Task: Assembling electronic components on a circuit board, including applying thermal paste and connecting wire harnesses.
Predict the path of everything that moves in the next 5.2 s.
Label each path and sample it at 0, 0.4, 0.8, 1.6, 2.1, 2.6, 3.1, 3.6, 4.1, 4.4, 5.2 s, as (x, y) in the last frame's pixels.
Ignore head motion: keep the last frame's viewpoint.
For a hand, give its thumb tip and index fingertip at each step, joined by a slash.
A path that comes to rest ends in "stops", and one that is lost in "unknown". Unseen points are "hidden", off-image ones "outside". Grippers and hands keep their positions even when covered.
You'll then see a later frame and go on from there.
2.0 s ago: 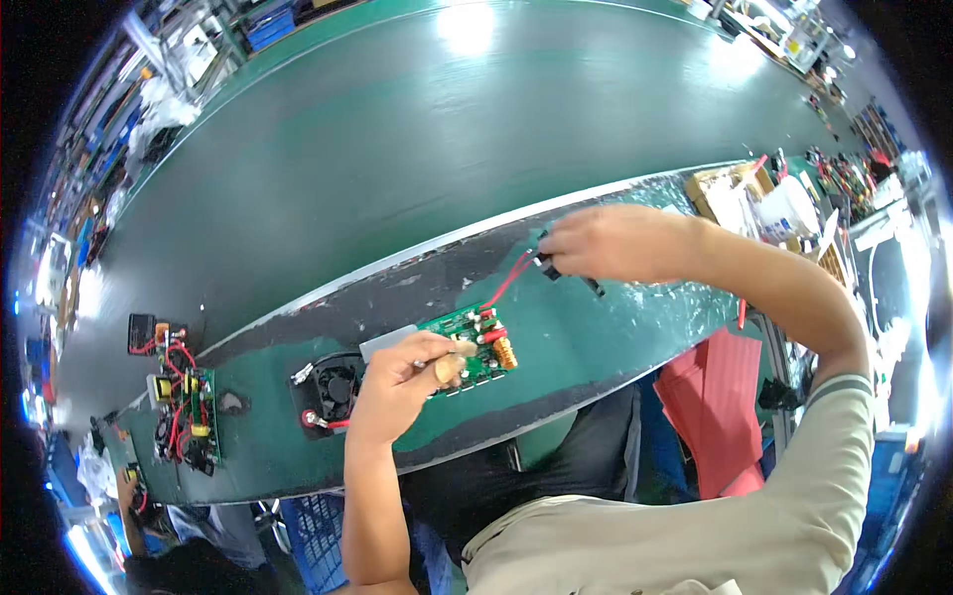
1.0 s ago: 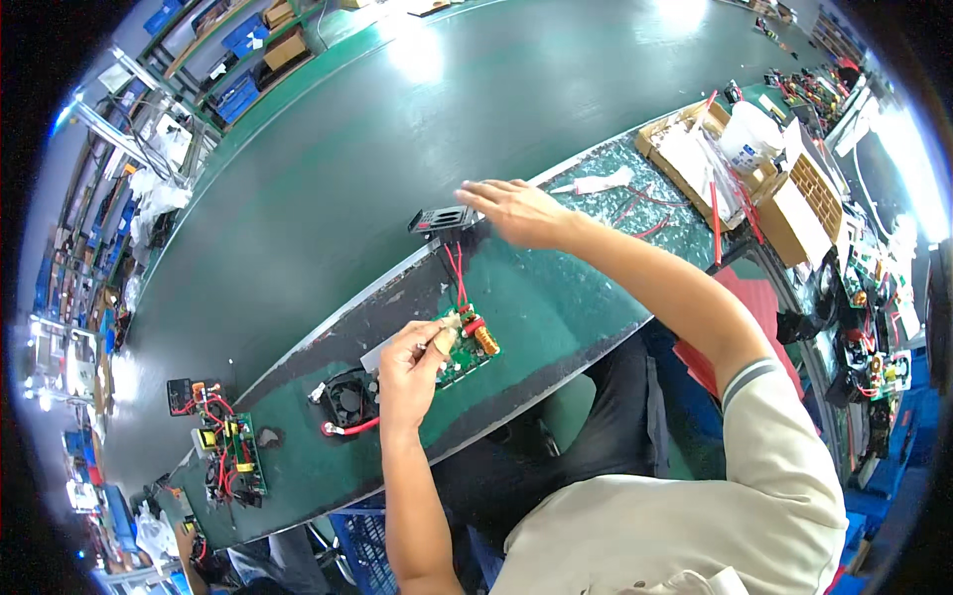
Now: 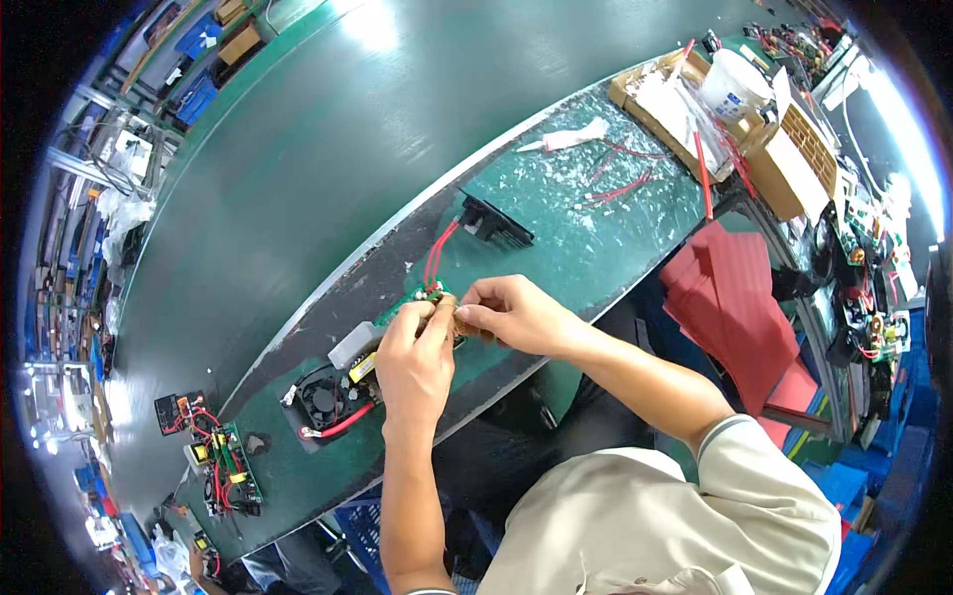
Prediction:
left hand: (448, 327)/(450, 301) (438, 332)/(453, 308) (441, 314)/(447, 291) (444, 302)/(445, 285) (442, 301)/(443, 283) (446, 299)/(436, 282) (446, 319)/(449, 300) (426, 294)/(424, 279) (422, 290)/(424, 274) (422, 290)/(423, 275) (427, 374)/(383, 314)
right hand: (459, 312)/(467, 324) (464, 318)/(472, 322) (510, 231)/(509, 199) (474, 281)/(474, 273) (471, 288)/(466, 269) (469, 293)/(461, 253) (459, 312)/(463, 318) (451, 261)/(461, 236) (452, 275)/(442, 245) (452, 273)/(442, 244) (472, 328)/(457, 275)

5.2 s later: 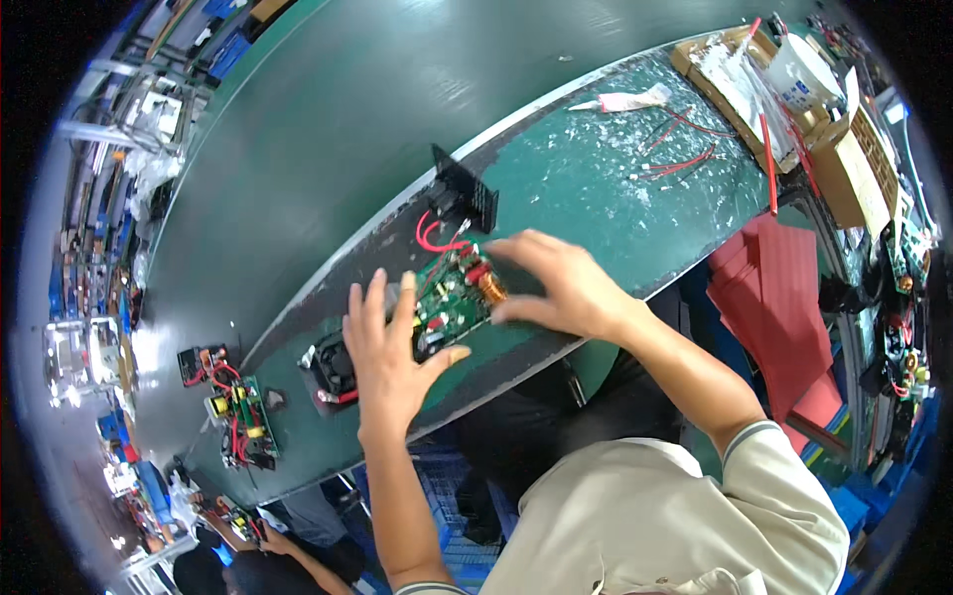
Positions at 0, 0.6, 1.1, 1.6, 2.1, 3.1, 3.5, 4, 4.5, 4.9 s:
red-handled paste brush: (768, 161) (768, 161) (768, 161) (768, 161) (719, 166) (852, 141) (804, 137) (807, 113) (802, 126) (850, 128)
left hand: (455, 341)/(412, 274) (464, 332)/(398, 277) (455, 323)/(390, 275) (553, 482)/(562, 463) (578, 484)/(590, 458) (382, 423)/(388, 403) (284, 412)/(276, 407) (289, 407)/(278, 399) (293, 406)/(280, 396) (299, 402)/(290, 399)
right hand: (508, 297)/(497, 237) (491, 326)/(466, 255) (479, 317)/(461, 258) (763, 206)/(753, 140) (749, 187)/(750, 171) (833, 124)/(824, 111) (780, 124)/(780, 122) (779, 99)/(779, 102) (776, 113)/(778, 108) (812, 109)/(808, 99)

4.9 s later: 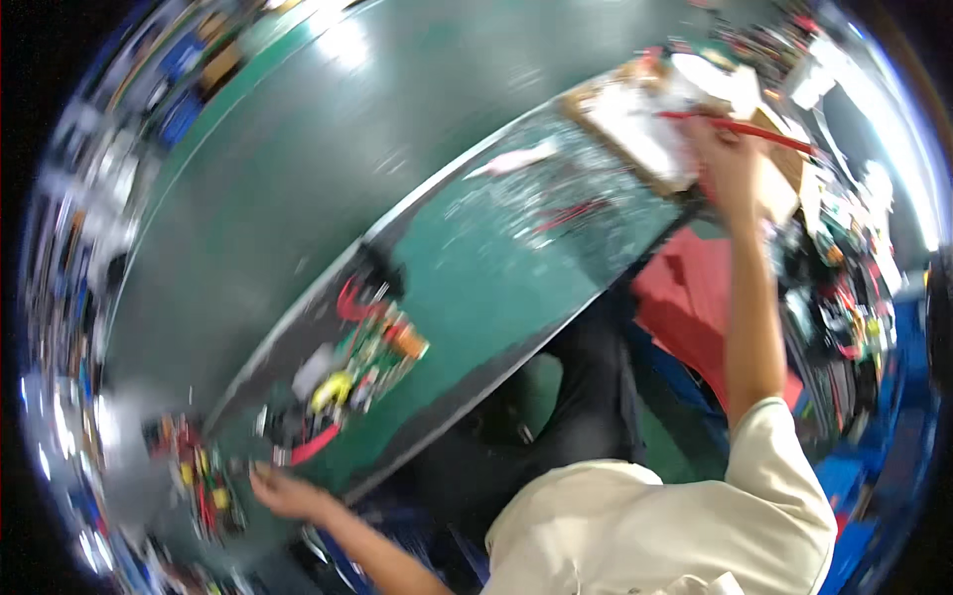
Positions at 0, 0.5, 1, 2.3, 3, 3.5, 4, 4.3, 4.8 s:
green circuit board with wired fan and black panel: (354, 372) (354, 372) (358, 377) (349, 394) (336, 405) (329, 413) (257, 275) (213, 268) (251, 250)
red-handled paste brush: (733, 126) (477, 338) (456, 344) (487, 336) (404, 313) (694, 248) (688, 294) (730, 255) (671, 186)
left hand: (257, 468)/(249, 467) (408, 396)/(336, 377) (419, 386)/(335, 367) (418, 388)/(329, 372) (416, 390)/(326, 372) (361, 400)/(328, 333) (265, 297)/(237, 231) (191, 293)/(177, 243) (286, 352)/(263, 328)
right hand: (690, 122)/(688, 113) (431, 370)/(417, 359) (416, 374)/(403, 372) (441, 356)/(427, 342) (389, 369)/(377, 358) (676, 256)/(673, 239) (657, 302)/(657, 289) (691, 242)/(694, 230) (664, 173)/(661, 150)

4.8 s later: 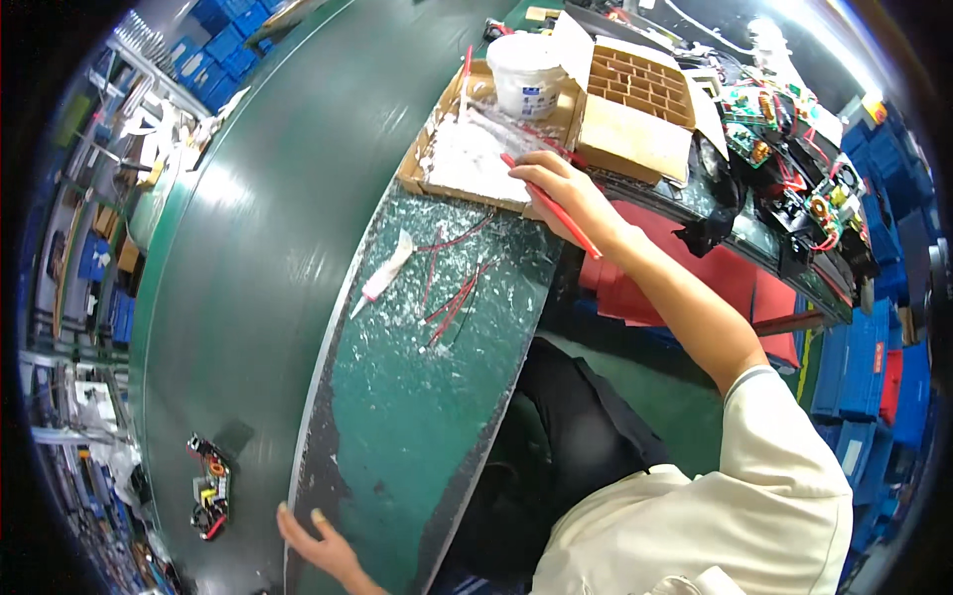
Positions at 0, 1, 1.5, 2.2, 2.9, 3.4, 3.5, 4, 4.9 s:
thin red and black wire harnesses: (454, 305) (454, 305) (454, 305) (442, 314) (442, 323) (441, 323) (440, 324) (445, 322) (449, 317)
left hand: (309, 516)/(281, 507) (413, 301)/(395, 282) (406, 295)/(388, 279) (406, 340)/(405, 333) (417, 341)/(417, 335) stops
right hand: (533, 197)/(516, 177) (584, 375)/(570, 364) (611, 373)/(600, 362) (458, 343)/(429, 319) (454, 329)/(425, 307) (455, 343)/(421, 325) (455, 346)/(420, 327) (458, 322)/(429, 301) (466, 329)/(433, 309)

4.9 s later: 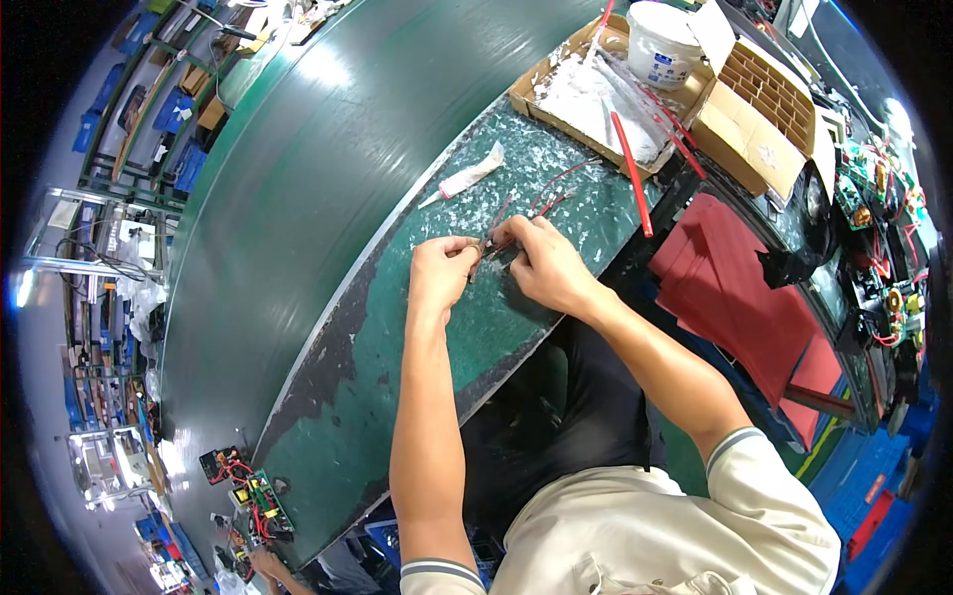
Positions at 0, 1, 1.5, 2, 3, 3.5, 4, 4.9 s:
green circuit board with wired fan and black panel: hidden hidden hidden outside outside outside outside (393, 5)
left hand: (478, 248)/(482, 247) (450, 250)/(433, 235) (361, 416)/(349, 404) (375, 418)/(363, 405) (254, 395)/(256, 376) (209, 334)/(210, 322) (345, 309)/(326, 298) (340, 310)/(323, 301)
right hand: (526, 256)/(500, 225) (592, 309)/(552, 281) (585, 326)/(559, 274) (580, 343)/(558, 295) (391, 489)/(378, 462) (407, 544)/(415, 569) (407, 85)/(407, 64) (360, 3)/outside

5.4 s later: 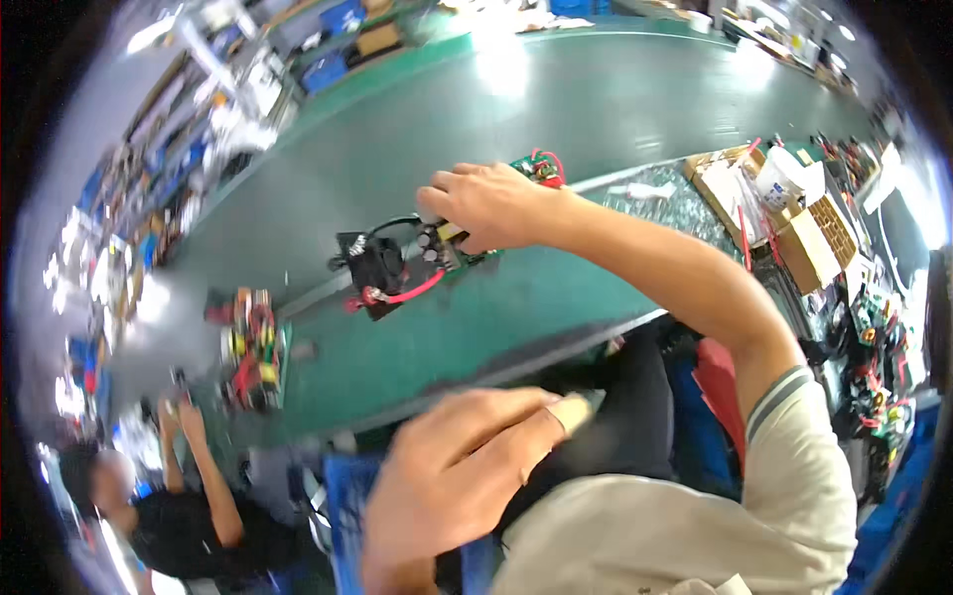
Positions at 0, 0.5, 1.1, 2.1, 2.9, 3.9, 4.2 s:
green circuit board with wired fan and black panel: (479, 223) (464, 338) (462, 344) (462, 344) (469, 356) (488, 359) (460, 345)
left hand: (541, 456)/(557, 420) (445, 452)/(422, 412) (552, 495)/(549, 480) (142, 353)/(134, 325) (386, 374)/(333, 362) (398, 384)/(358, 374) (399, 379)/(354, 365)
right hand: (456, 243)/(422, 209) (481, 333)/(458, 284) (592, 311)/(579, 280) (464, 500)/(453, 550) (444, 335)/(423, 300) (468, 339)/(450, 317) (534, 280)/(527, 254)

